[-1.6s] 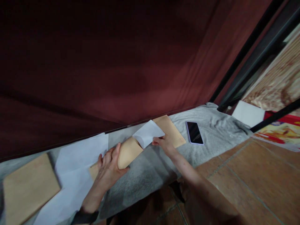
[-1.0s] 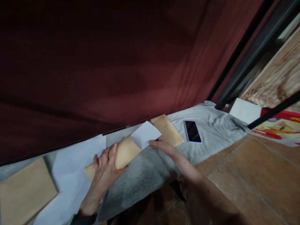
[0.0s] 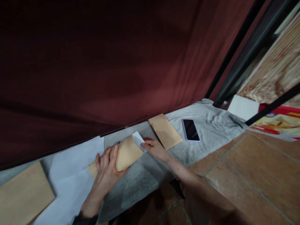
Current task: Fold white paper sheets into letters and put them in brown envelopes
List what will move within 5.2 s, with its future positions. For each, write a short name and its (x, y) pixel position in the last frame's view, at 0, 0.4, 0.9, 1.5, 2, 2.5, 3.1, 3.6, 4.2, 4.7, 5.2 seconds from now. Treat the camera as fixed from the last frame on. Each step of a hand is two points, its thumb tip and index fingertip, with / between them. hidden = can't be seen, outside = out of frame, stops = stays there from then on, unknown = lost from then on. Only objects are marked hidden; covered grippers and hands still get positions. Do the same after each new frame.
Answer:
brown envelope: (118, 159) (119, 158) (120, 158) (121, 158) (120, 158) (123, 150) (125, 141) (136, 149) (138, 154) stops
left hand: (126, 165)/(116, 146) (128, 164)/(119, 147) (129, 164)/(120, 147) (129, 164)/(120, 147) (129, 164)/(122, 147) (128, 153)/(117, 148) (136, 157)/(133, 154) (140, 170)/(138, 164) (129, 161)/(129, 160) (141, 136)/(141, 129) (148, 150)/(148, 140)
right hand: (141, 144)/(141, 151) (139, 149)/(142, 156) (139, 152)/(143, 157) (140, 149)/(142, 149) (140, 149)/(142, 144) unknown

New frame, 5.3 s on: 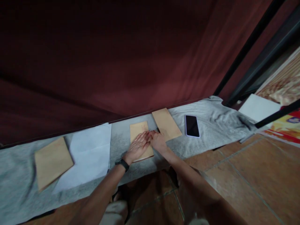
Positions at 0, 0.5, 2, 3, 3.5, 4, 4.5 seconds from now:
left hand: (149, 143)/(150, 134) (147, 165)/(150, 152) (136, 156)/(136, 146) (151, 137)/(150, 128) (148, 134)/(148, 127) (143, 160)/(142, 149) (141, 166)/(140, 154)
right hand: (151, 137)/(149, 137) (153, 142)/(148, 140) (140, 175)/(140, 157) (144, 173)/(147, 154) (143, 172)/(146, 153) (144, 167)/(146, 152) (146, 164)/(148, 151)

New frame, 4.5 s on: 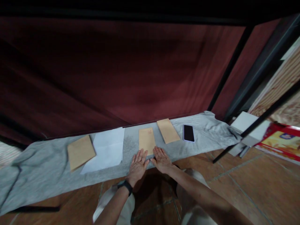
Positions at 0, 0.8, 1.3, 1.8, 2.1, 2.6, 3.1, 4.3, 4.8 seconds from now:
brown envelope: (147, 141) (147, 141) (146, 141) (141, 137) (138, 142) (140, 143) (140, 146) stops
left hand: (147, 161)/(146, 152) (141, 157)/(142, 151) (145, 151)/(142, 145) (131, 140)/(132, 140) (129, 141)/(127, 141) (131, 144)/(129, 143) unknown
right hand: (151, 160)/(153, 150) (151, 160)/(151, 154) (152, 156)/(151, 149) (155, 140)/(150, 141) (150, 146)/(147, 149) (156, 145)/(157, 144) (157, 147)/(157, 140) (161, 144)/(160, 140) (164, 143)/(162, 138)

